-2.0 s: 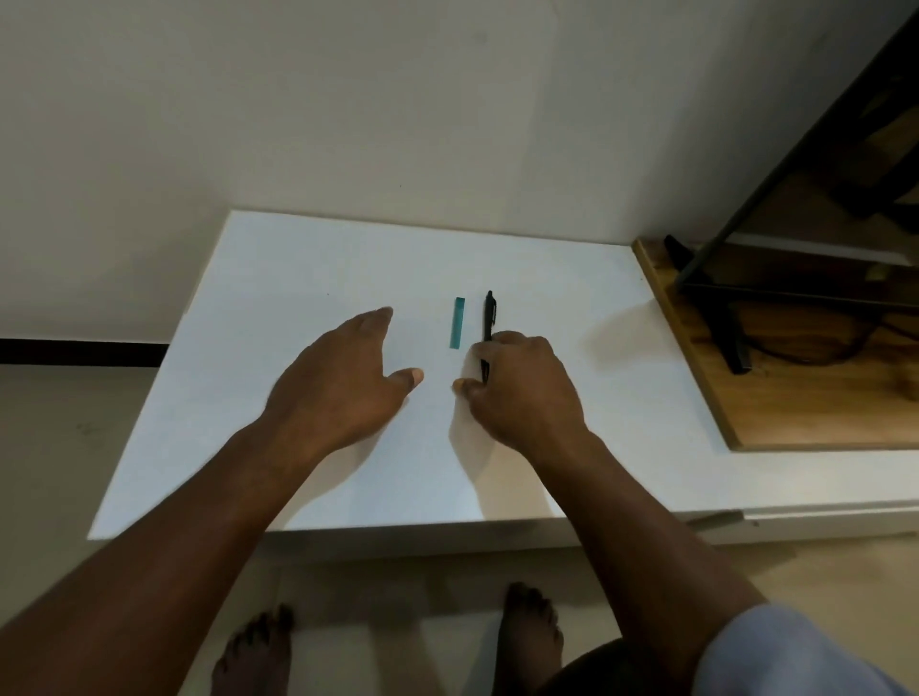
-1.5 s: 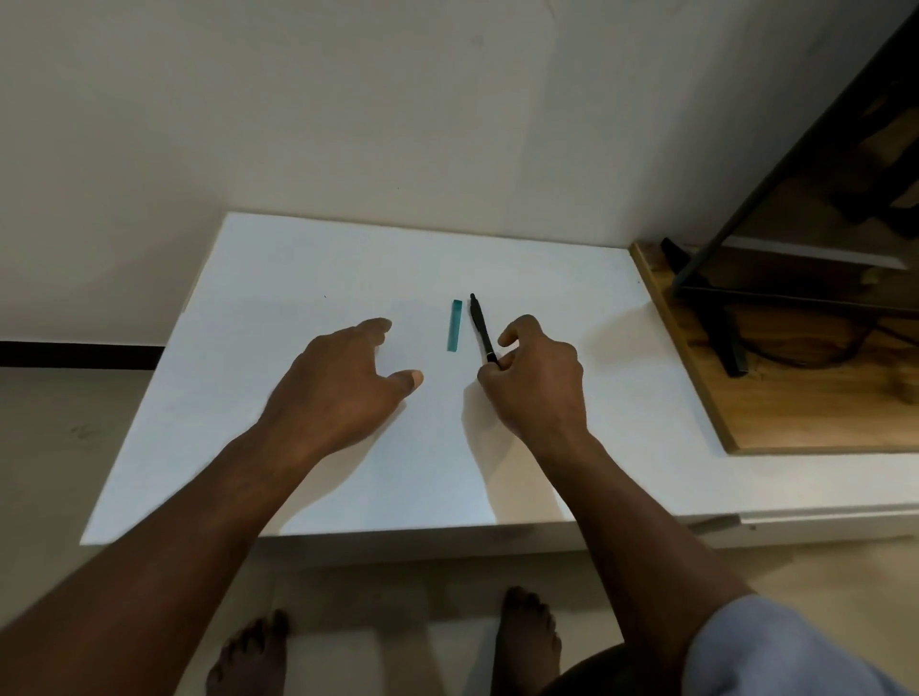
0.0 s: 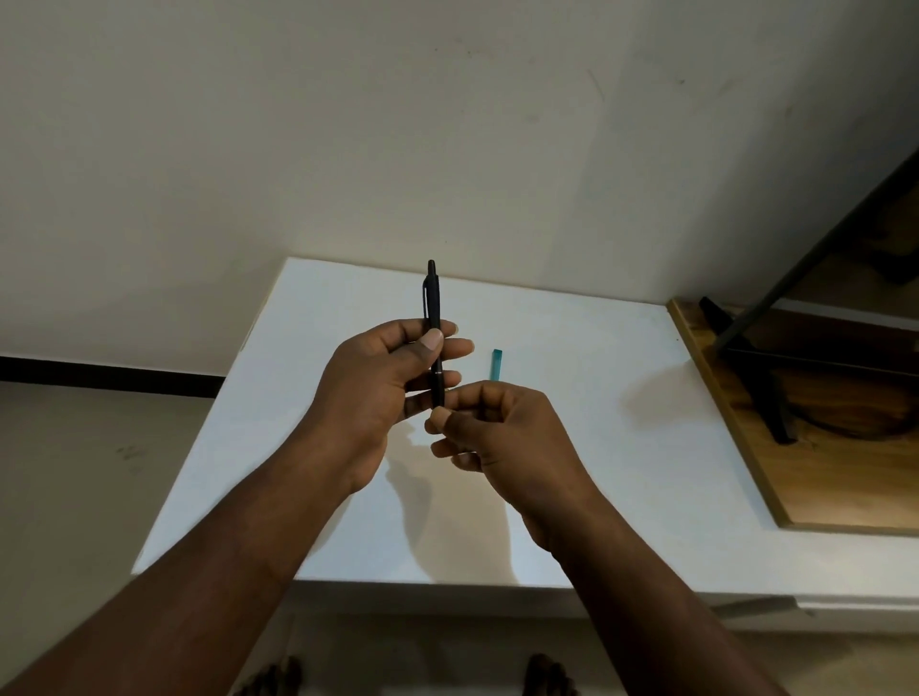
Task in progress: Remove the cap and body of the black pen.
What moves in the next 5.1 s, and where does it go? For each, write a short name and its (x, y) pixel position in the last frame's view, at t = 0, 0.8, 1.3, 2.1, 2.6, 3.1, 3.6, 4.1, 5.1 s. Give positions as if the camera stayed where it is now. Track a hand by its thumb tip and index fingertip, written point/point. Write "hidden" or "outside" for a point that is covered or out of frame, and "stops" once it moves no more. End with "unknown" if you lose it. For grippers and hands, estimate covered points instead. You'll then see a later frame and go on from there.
black mechanical pencil body: (435, 344) (478, 400) (480, 395) (472, 396) (471, 400) (462, 404) (465, 407) (470, 411) (474, 399)
small black pencil cap: (432, 267) (523, 339) (534, 346) (499, 385) hidden hidden hidden hidden hidden
left hand: (427, 336)/(449, 328) (488, 392)/(497, 382) (473, 398)/(477, 394) (481, 403)/(470, 397) (470, 403)/(464, 404) (463, 405)/(452, 411) (467, 407)/(456, 413) (469, 411)/(458, 412) (472, 396)/(464, 398)
right hand: (441, 409)/(434, 409) (514, 340)/(508, 345) (523, 342)/(513, 359) (493, 369)/(489, 384) (516, 374)/(502, 383) (520, 414)/(536, 427) (523, 403)/(543, 409) (503, 407)/(530, 413) (499, 374)/(496, 393)

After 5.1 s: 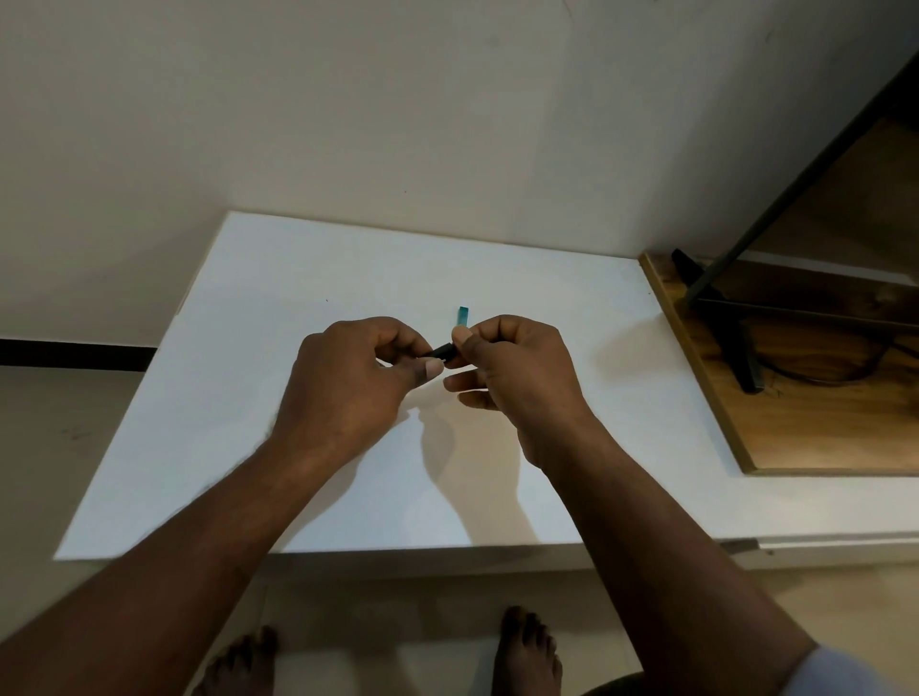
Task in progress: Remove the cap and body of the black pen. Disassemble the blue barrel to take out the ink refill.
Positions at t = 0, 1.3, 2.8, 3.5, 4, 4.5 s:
black mechanical pencil body: (434, 356) (388, 419) (431, 421) stops
translucent teal lead case: (461, 323) (461, 323) (461, 323) (482, 323) (458, 324) (442, 328)
small teal case cap: (464, 310) (464, 310) (464, 310) (484, 316) (463, 309) (453, 316)
left hand: (432, 354)/(424, 356) (412, 358)/(398, 380) (431, 351)/(419, 365) (461, 332)/(440, 346) (428, 332)/(411, 360) (431, 333)/(425, 344)
right hand: (462, 329)/(459, 350) (522, 338)/(520, 343) (483, 354)/(501, 360) (506, 338)/(519, 342) (471, 316)/(463, 325) (463, 315)/(458, 320)

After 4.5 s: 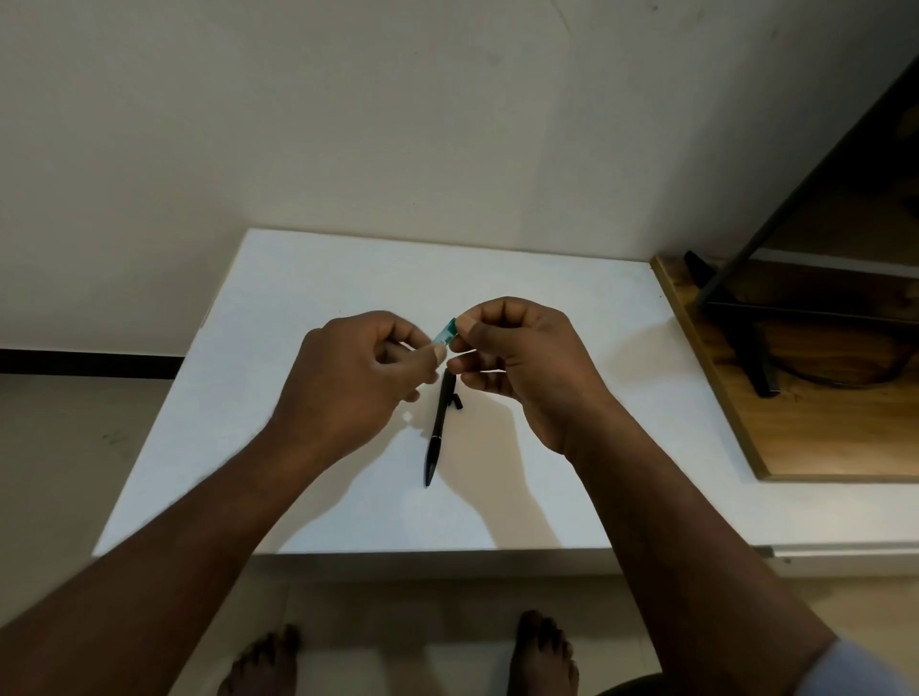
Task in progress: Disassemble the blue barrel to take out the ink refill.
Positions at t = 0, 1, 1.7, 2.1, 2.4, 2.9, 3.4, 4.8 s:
translucent teal lead case: (439, 342) (439, 354) (423, 358) (424, 348) (425, 346) (423, 342) (420, 348) (432, 349)
small teal case cap: (454, 327) hidden hidden hidden hidden hidden (479, 405) (479, 405)
left hand: (434, 344)/(428, 355) (431, 352)/(442, 357) (432, 360)/(436, 339) (420, 352)/(433, 333) (418, 351)/(432, 331) (416, 346)/(428, 326) (430, 354)/(432, 337) (435, 356)/(428, 346)
right hand: (465, 325)/(461, 330) (478, 385)/(482, 391) (476, 356)/(451, 360) (467, 360)/(445, 362) (463, 362)/(444, 362) (459, 360)/(445, 361) (459, 333)/(463, 349) (498, 316)/(488, 321)

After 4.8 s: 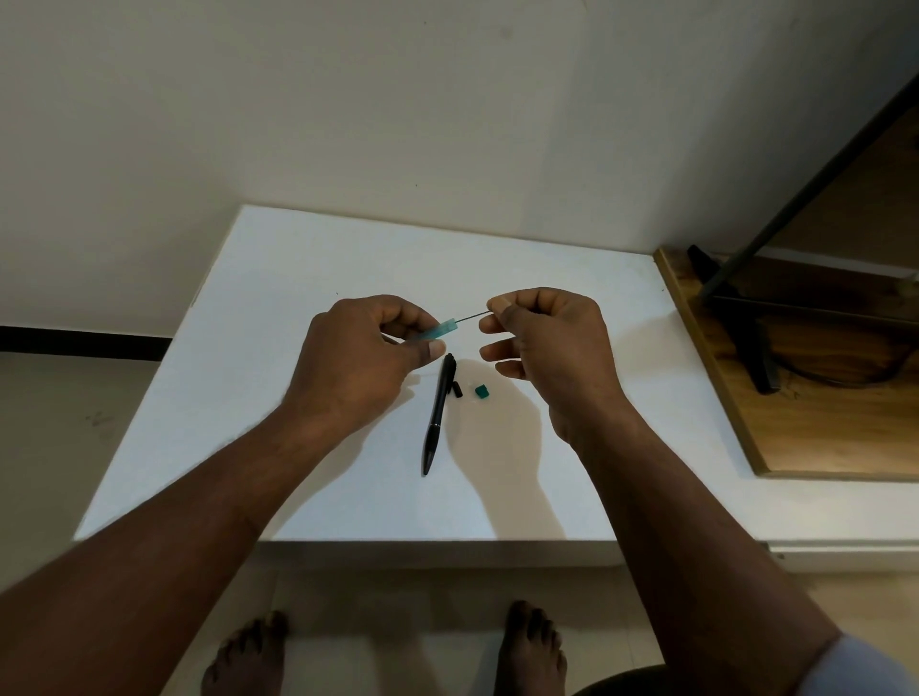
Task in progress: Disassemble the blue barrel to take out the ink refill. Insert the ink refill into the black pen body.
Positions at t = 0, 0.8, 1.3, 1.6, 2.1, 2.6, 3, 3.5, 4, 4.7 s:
translucent teal lead case: (435, 333) (438, 328) (440, 327) (440, 328) (443, 327) (444, 324) (446, 325) (398, 348) (389, 352) hidden
thin pencil lead: (471, 317) (471, 310) (475, 311) (470, 312) (472, 308) (481, 299) (486, 299) (493, 309) stops
left hand: (438, 341)/(430, 330) (444, 336)/(436, 325) (444, 338)/(437, 327) (445, 337)/(437, 325) (448, 337)/(440, 324) (449, 336)/(444, 323) (448, 336)/(444, 325) (408, 354)/(387, 352) (404, 350)/(374, 345) (464, 380)/(420, 387)
right hand: (503, 302)/(493, 306) (511, 294)/(501, 293) (506, 301)/(512, 283) (486, 309)/(507, 278) (493, 303)/(512, 271) (503, 285)/(516, 268) (516, 280)/(530, 265) (519, 295)/(531, 283) (515, 293)/(527, 284) (510, 296)/(520, 286)

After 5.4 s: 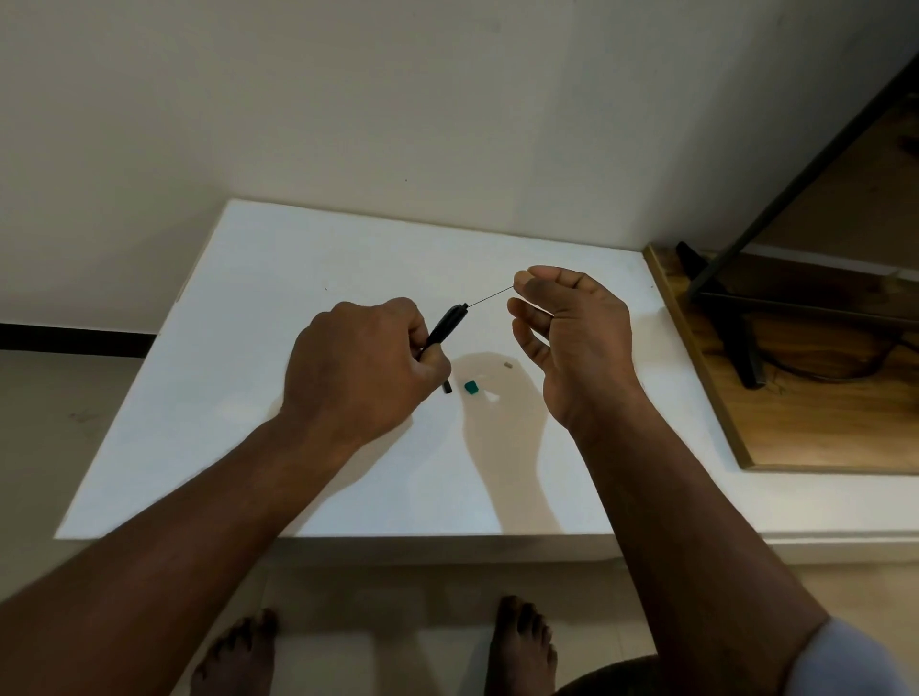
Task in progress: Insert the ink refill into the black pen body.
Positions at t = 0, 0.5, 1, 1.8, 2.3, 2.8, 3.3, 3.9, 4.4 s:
black mechanical pencil body: (429, 342) (429, 343) (429, 343) (433, 343) (432, 338) (436, 325) (440, 323) (396, 349) (384, 393)
thin pencil lead: (492, 296) (497, 292) (497, 294) (482, 301) (480, 292) (476, 254) hidden hidden hidden
left hand: (431, 347)/(413, 348) (435, 342)/(416, 344) (438, 341)/(419, 341) (446, 341)/(426, 341) (444, 332)/(429, 333) (446, 319)/(434, 327) (452, 319)/(441, 327) (409, 319)/(403, 335) (399, 369)/(384, 374)
right hand: (517, 283)/(526, 275) (526, 281)/(533, 271) (522, 280)/(532, 272) (491, 286)/(499, 282) (495, 281)/(494, 284) (513, 259)/(497, 267) (508, 251)/(493, 248) (451, 339)/(455, 343) (453, 371)/(457, 370)

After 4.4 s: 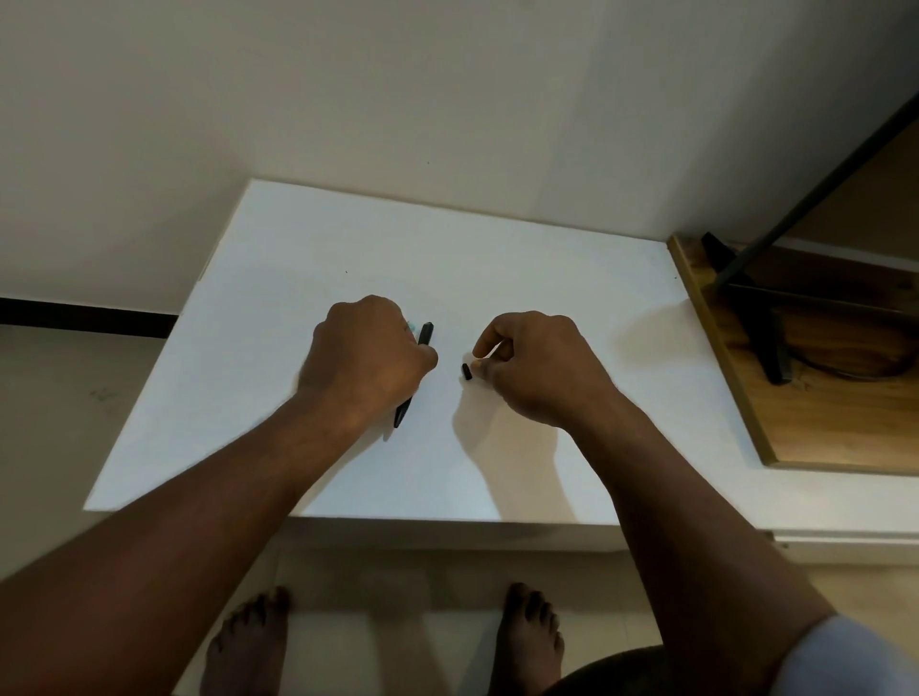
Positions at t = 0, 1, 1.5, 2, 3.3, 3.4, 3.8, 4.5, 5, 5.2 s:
translucent teal lead case: hidden (401, 331) (399, 339) (425, 320) (455, 321) (454, 321) (438, 314) (391, 327) hidden hidden
small teal case cap: (493, 372) (493, 372) (491, 366) hidden (482, 304) (482, 304) (462, 297) (404, 319) hidden hidden
left hand: (419, 353)/(404, 358) (391, 325)/(380, 304) (388, 343)/(370, 354) (427, 324)/(408, 329) (463, 317)/(443, 313) (464, 317)/(444, 313) (443, 313)/(422, 309) (382, 326)/(366, 324) (453, 353)/(419, 341) (419, 352)/(405, 333)
right hand: (474, 357)/(477, 357) (505, 355)/(499, 350) (495, 365)/(495, 354) (488, 356)/(496, 349) (490, 308)/(485, 301) (488, 309)/(484, 301) (475, 315)/(463, 294) (485, 319)/(485, 316) (501, 313)/(502, 321) (514, 303)/(514, 312)

